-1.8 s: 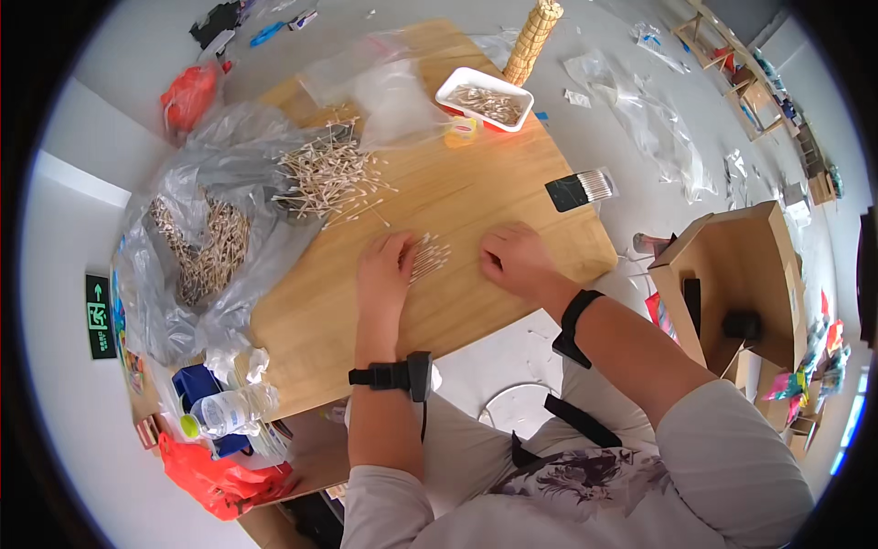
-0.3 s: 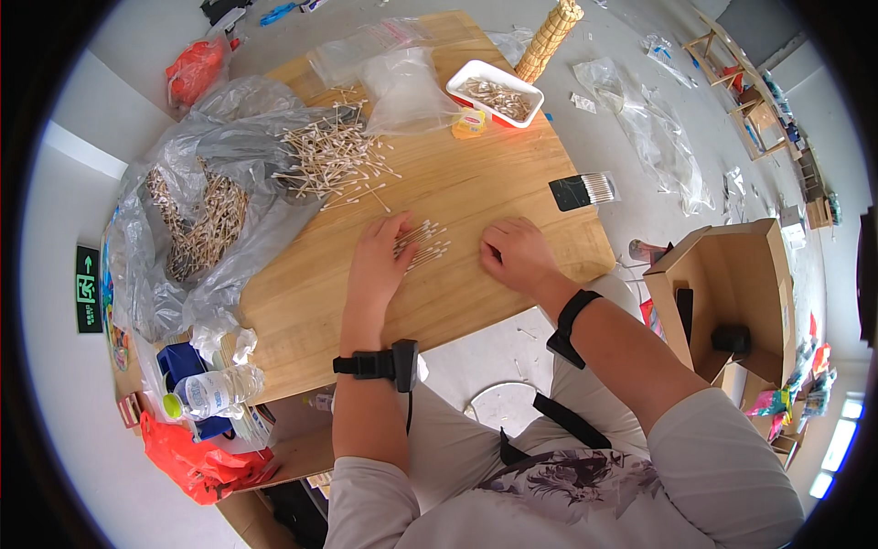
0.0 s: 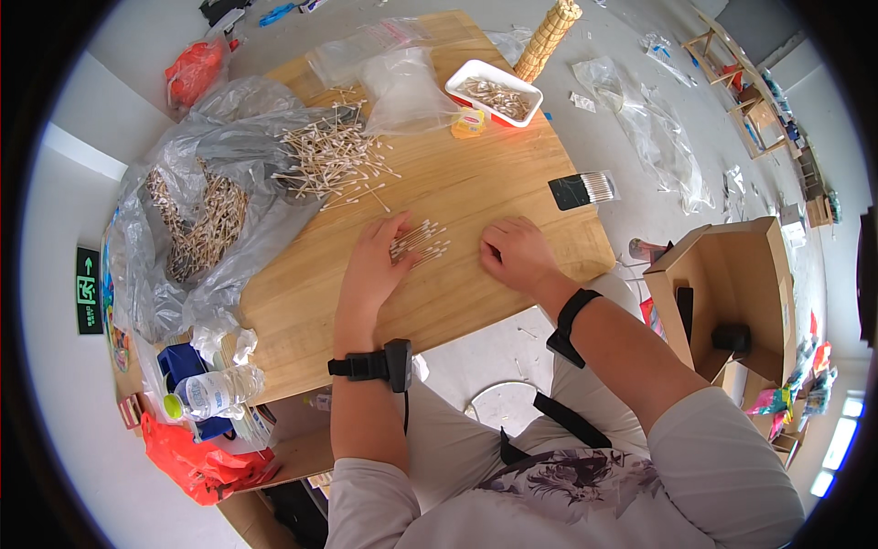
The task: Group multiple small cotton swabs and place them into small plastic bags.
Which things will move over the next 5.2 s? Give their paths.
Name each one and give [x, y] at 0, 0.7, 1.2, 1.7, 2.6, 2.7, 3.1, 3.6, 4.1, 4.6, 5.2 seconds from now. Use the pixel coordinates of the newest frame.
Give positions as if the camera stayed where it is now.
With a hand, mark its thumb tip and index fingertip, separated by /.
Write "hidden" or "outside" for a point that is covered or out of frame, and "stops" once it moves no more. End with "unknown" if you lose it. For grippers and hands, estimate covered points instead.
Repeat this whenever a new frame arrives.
left hand: [414, 256]/[408, 213] [415, 257]/[409, 212] [416, 259]/[410, 214] [414, 272]/[408, 264] [428, 256]/[412, 221] [409, 242]/[396, 217] [374, 236]/[392, 205] [337, 252]/[368, 210] [352, 251]/[376, 208] [348, 254]/[376, 210] [361, 252]/[382, 209]

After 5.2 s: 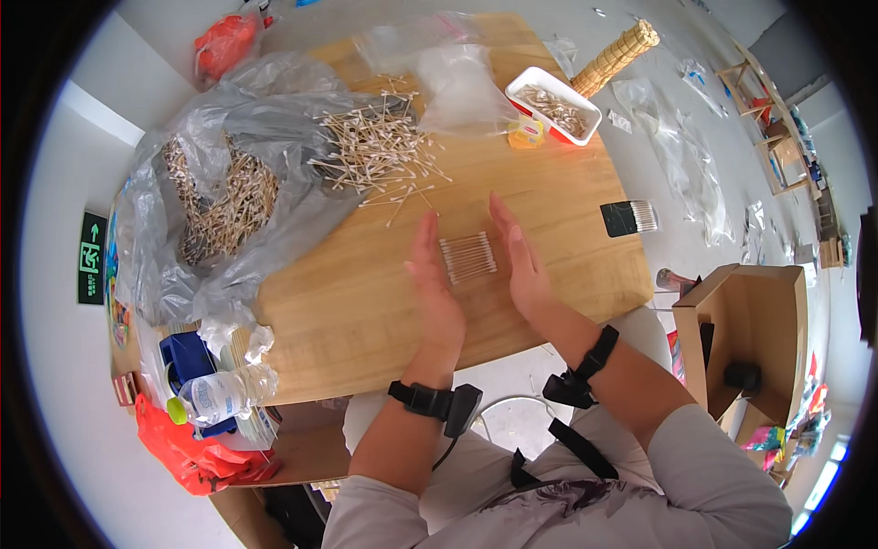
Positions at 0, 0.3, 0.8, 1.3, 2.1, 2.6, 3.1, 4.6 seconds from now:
left hand: [408, 260]/[428, 214] [396, 257]/[423, 210] [447, 258]/[439, 211] [439, 256]/[435, 211] [415, 260]/[433, 213] unknown
right hand: [499, 237]/[491, 203] [499, 224]/[489, 195] [483, 284]/[488, 217] [483, 278]/[488, 218] [497, 230]/[478, 204] [481, 238]/[468, 207] [514, 247]/[509, 206] unknown

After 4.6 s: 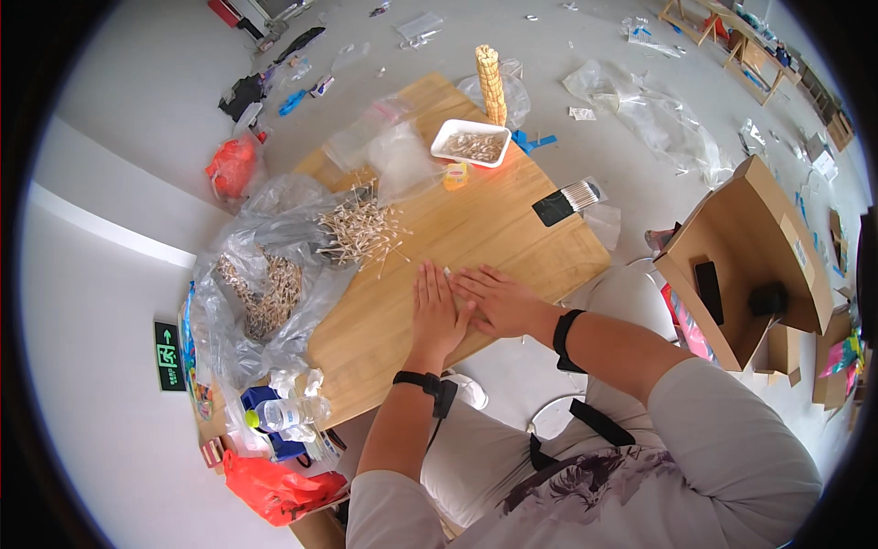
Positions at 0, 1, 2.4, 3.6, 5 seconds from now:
small bunch of cotton swabs: [451, 288] [517, 235] [540, 216] [557, 206] [555, 205]
left hand: [472, 301]/[435, 267] [535, 260]/[507, 223] [522, 197]/[518, 185] [532, 206]/[529, 191] [521, 201]/[523, 188]

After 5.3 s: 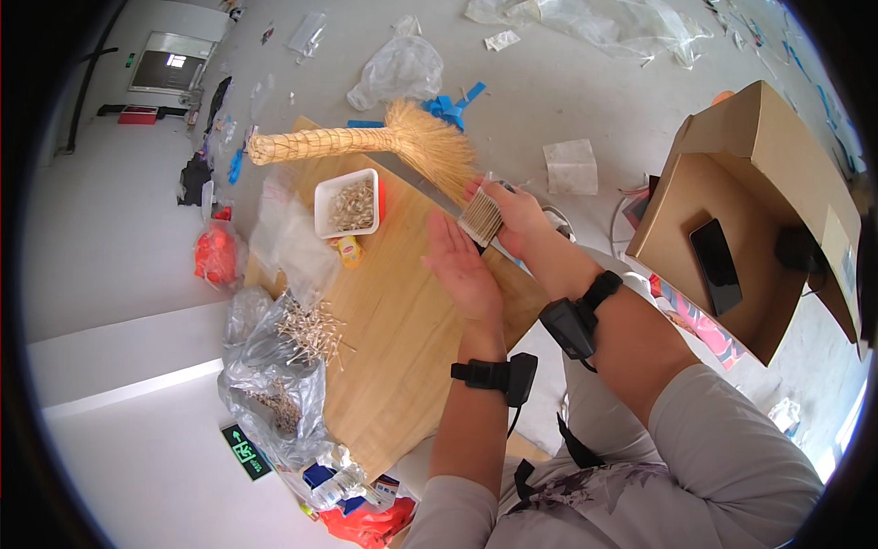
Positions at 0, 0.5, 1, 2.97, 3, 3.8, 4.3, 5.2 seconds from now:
small bunch of cotton swabs: hidden hidden hidden [406, 335] [407, 334] [426, 330] [436, 317] [447, 324]
right hand: [483, 181]/[475, 179] [503, 186]/[488, 183] [508, 191]/[494, 179] [433, 331]/[400, 316] [434, 331]/[400, 316] [442, 313]/[401, 315] [450, 305]/[434, 307] [466, 312]/[458, 302]

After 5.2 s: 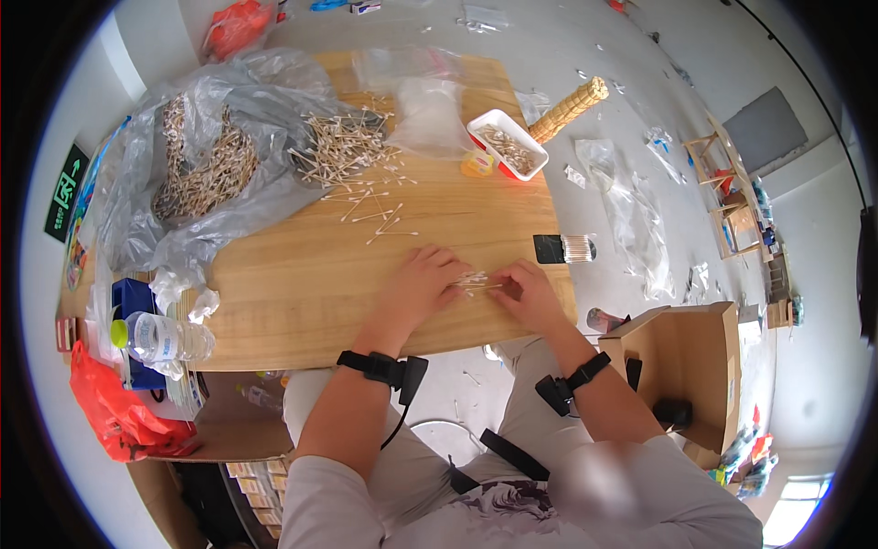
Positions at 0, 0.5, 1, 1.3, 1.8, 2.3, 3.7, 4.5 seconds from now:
small bunch of cotton swabs: [476, 283] [469, 280] [470, 279] [462, 281] [450, 272] [444, 267] [435, 285] [438, 281]
left hand: [458, 298]/[469, 268] [455, 292]/[459, 267] [468, 298]/[459, 258] [442, 295]/[450, 270] [451, 299]/[438, 253] [447, 288]/[435, 239] [446, 310]/[439, 260] [449, 293]/[444, 244]
right hand: [496, 288]/[500, 276] [510, 271]/[508, 261] [495, 266]/[487, 248] [501, 285]/[502, 259] [490, 291]/[493, 263] [485, 291]/[489, 261] [480, 291]/[483, 263] [481, 292]/[484, 266]

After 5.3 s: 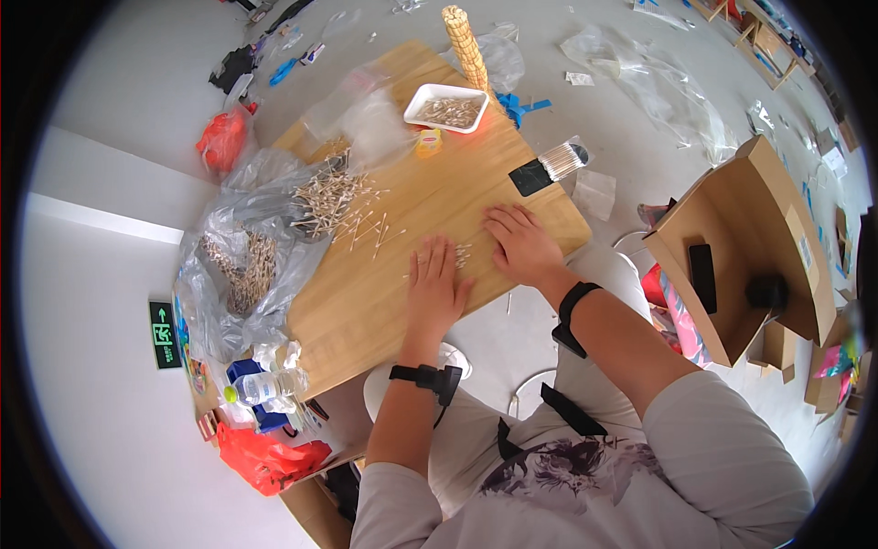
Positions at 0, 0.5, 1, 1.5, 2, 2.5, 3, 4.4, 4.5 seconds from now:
left hand: [464, 277]/[444, 242] [459, 277]/[431, 246] [462, 278]/[432, 246] [449, 282]/[422, 243] [469, 270]/[442, 231] [466, 259]/[445, 230] [396, 260]/[416, 226] [490, 291]/[458, 253] [487, 289]/[456, 252]

